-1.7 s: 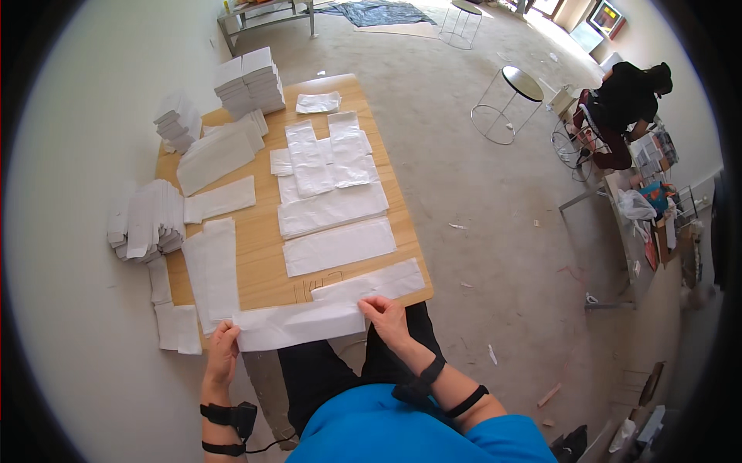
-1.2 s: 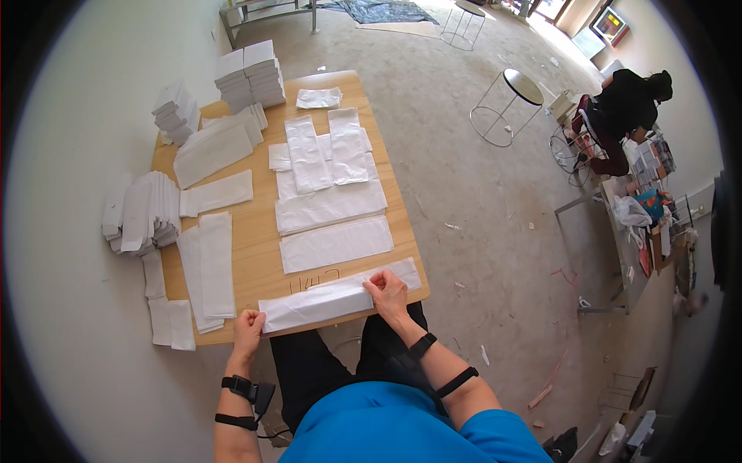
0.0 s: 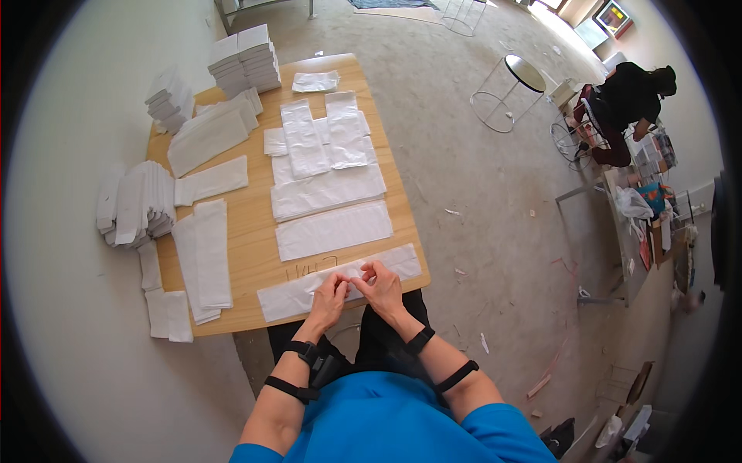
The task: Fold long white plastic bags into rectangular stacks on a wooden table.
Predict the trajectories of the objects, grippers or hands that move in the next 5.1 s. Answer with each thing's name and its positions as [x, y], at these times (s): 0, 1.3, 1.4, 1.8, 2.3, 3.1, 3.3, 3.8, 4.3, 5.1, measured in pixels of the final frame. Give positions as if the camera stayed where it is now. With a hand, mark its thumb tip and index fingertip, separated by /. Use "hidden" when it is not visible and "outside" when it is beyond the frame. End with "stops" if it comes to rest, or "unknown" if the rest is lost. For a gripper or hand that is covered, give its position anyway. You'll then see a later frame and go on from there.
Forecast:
long white plastic bag: [311, 294] [308, 293] [309, 294] [308, 294] [298, 294] [296, 294] [298, 294] [293, 293] [306, 289] [297, 293]
long white plastic bag: [392, 264] [391, 260] [395, 261] [372, 264] [370, 275] [376, 265] [378, 264] [335, 289] [325, 292] [329, 282]
left hand: [344, 282]/[346, 282] [339, 276]/[340, 284] [340, 275]/[340, 284] [341, 276]/[340, 285] [233, 293]/[239, 299] [359, 287]/[356, 268] [362, 288]/[357, 266] [326, 276]/[324, 270] [318, 282]/[302, 270] [327, 285]/[329, 280]
right hand: [356, 276]/[365, 273] [357, 282]/[368, 268] [353, 281]/[366, 262] [376, 264]/[378, 256] [363, 272]/[361, 266] [412, 262]/[419, 260] [416, 259]/[421, 258] [344, 283]/[347, 264] [370, 271]/[373, 272] [365, 273]/[371, 276]

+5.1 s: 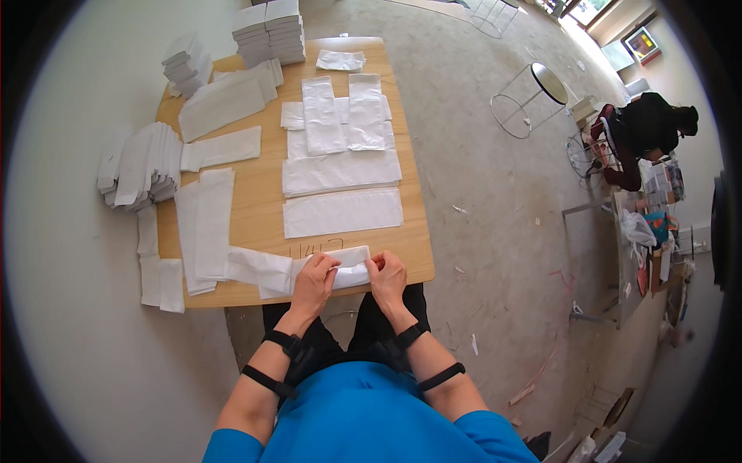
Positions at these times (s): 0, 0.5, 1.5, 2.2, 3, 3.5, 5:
long white plastic bag: [297, 273] [297, 271] [297, 272] [299, 273] [326, 271] [353, 265] [364, 264]
long white plastic bag: [350, 266] [351, 266] [336, 268] [335, 268] hidden hidden hidden
left hand: [329, 268]/[331, 263] [336, 271]/[339, 266] [253, 285]/[252, 280] [242, 270]/[236, 279] [319, 301]/[296, 275] [322, 306]/[305, 270] [303, 273]/[299, 274]
right hand: [368, 260]/[374, 263] [375, 282]/[383, 279] [367, 259]/[365, 252] [360, 269]/[356, 268] [367, 257]/[366, 253] [400, 248]/[400, 245] [330, 264]/[326, 264]

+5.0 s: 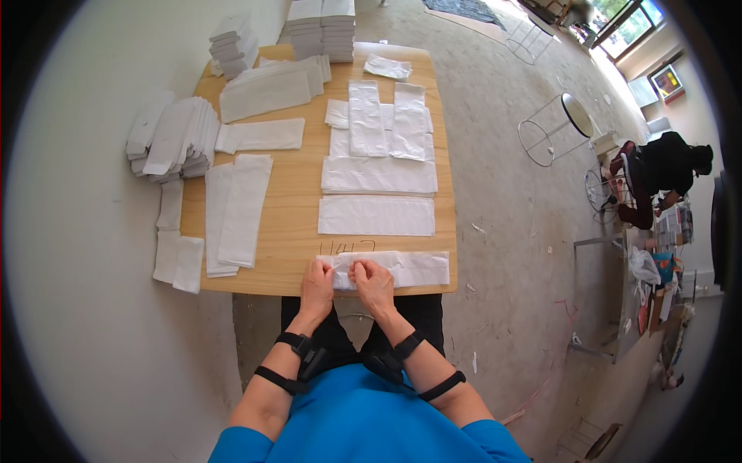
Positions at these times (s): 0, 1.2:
left hand: [330, 270]/[326, 270] [346, 274]/[347, 268]
right hand: [359, 264]/[354, 264] [398, 262]/[396, 265]

